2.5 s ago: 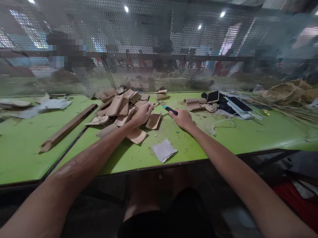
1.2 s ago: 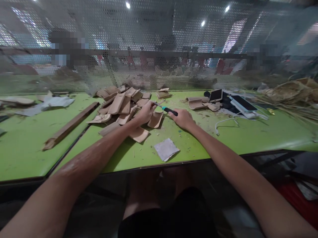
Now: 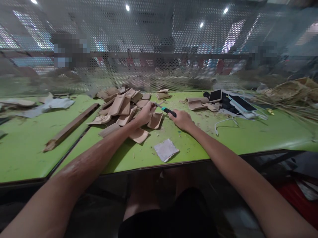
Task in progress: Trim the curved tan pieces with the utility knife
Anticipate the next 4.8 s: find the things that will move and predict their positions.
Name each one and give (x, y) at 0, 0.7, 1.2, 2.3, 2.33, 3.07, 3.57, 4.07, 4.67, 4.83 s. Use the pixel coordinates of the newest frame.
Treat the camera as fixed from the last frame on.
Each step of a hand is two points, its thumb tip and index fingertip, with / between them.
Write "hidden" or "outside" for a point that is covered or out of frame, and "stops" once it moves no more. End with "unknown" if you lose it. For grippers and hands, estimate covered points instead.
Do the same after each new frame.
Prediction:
teal and black utility knife: (168, 111) (172, 109) (173, 108) (170, 110) (170, 110) (170, 110) (171, 110) (181, 100) (173, 104) (172, 106)
thin tan strip: (154, 108) (156, 106) (156, 105) (156, 106) (156, 106) (155, 107) (156, 107) (157, 104) stops
right hand: (169, 113)/(172, 116) (171, 111)/(175, 115) (172, 111)/(176, 114) (170, 112)/(174, 116) (170, 113)/(173, 116) (171, 112)/(174, 116) (172, 111)/(175, 116) (181, 101)/(179, 104) (166, 101)/(172, 103) (165, 104)/(170, 106)

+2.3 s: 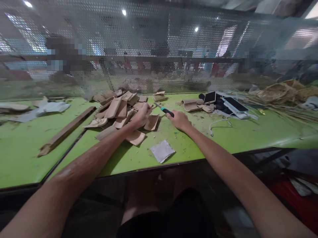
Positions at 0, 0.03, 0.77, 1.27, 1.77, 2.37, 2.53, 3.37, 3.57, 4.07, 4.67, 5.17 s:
teal and black utility knife: (166, 112) (166, 112) (167, 111) (168, 111) (177, 102) (169, 105) (168, 108) (171, 107) (171, 107) stops
thin tan strip: (153, 108) (152, 108) (152, 108) (153, 109) (154, 106) (153, 104) (155, 105) (160, 110) stops
left hand: (152, 110)/(150, 111) (152, 110)/(150, 111) (153, 110)/(151, 111) (152, 110)/(150, 111) (151, 109)/(154, 106) (150, 104)/(148, 110) (153, 105)/(153, 109) (161, 110)/(160, 117) (159, 112)/(161, 111) (160, 112)/(158, 115) stops
right hand: (167, 114)/(171, 117) (166, 114)/(170, 118) (167, 113)/(171, 117) (168, 113)/(172, 117) (177, 102)/(175, 106) (163, 103)/(168, 104) (161, 106)/(166, 108) stops

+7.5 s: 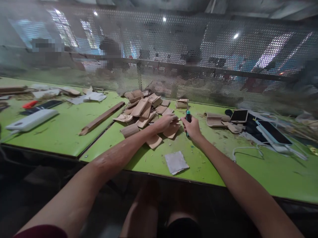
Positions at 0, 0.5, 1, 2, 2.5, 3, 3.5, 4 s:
teal and black utility knife: (188, 120) (190, 118) (188, 118) (181, 120) (183, 120) (191, 117) (187, 122) (198, 130)
thin tan strip: (178, 120) (170, 113) (171, 116) (172, 112) (172, 115) (169, 114) hidden hidden
left hand: (178, 122)/(178, 122) (169, 115)/(171, 114) (165, 119)/(170, 116) (171, 113)/(170, 116) (172, 114)/(169, 118) (170, 114)/(168, 118) (167, 114)/(169, 112) (166, 116)/(168, 108)
right hand: (180, 117)/(184, 120) (186, 118)/(187, 116) (184, 117)/(186, 114) (178, 121)/(178, 116) (181, 121)/(180, 116) (188, 117)/(191, 113) (185, 121)/(187, 115) (181, 121)/(186, 111)

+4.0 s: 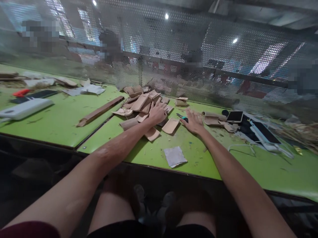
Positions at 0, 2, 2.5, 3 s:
right hand: (181, 119)/(185, 109) (167, 117)/(163, 100) (172, 115)/(164, 101) (176, 119)/(167, 104)

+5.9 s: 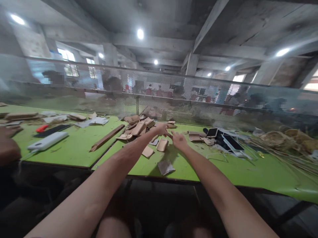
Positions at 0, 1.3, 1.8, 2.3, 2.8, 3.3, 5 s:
left hand: (171, 137)/(170, 131) (172, 130)/(171, 134) stops

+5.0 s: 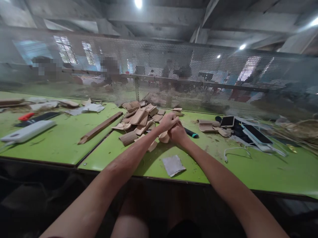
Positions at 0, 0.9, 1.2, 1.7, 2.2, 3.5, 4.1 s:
right hand: (168, 131)/(168, 126) (167, 133)/(167, 129) (168, 133)/(167, 131) (176, 123)/(176, 124) (185, 113)/(181, 114) (185, 116)/(183, 116) (185, 113)/(178, 115)

